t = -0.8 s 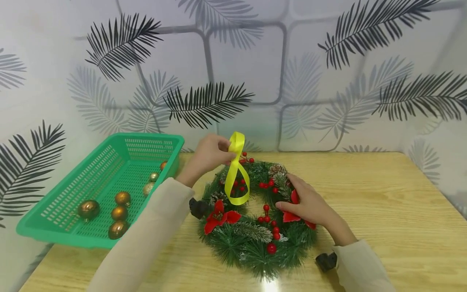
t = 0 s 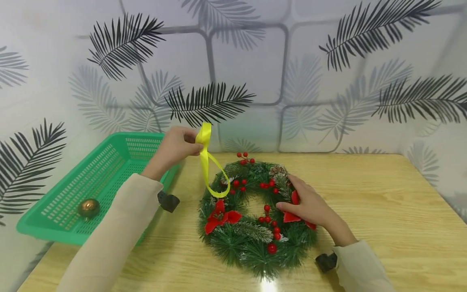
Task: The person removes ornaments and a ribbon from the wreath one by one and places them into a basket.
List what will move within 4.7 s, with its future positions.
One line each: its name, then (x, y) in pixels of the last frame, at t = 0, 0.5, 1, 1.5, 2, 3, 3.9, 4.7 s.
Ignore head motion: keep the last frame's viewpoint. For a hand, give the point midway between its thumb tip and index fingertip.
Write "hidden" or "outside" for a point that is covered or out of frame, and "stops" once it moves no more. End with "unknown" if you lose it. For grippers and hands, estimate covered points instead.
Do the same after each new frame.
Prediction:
yellow ribbon: (209, 160) (185, 156) (159, 157) (147, 160) (144, 169) (143, 180) (139, 194) (139, 194)
left hand: (207, 146) (185, 145) (161, 147) (145, 153) (140, 162) (142, 174) (156, 166) unknown

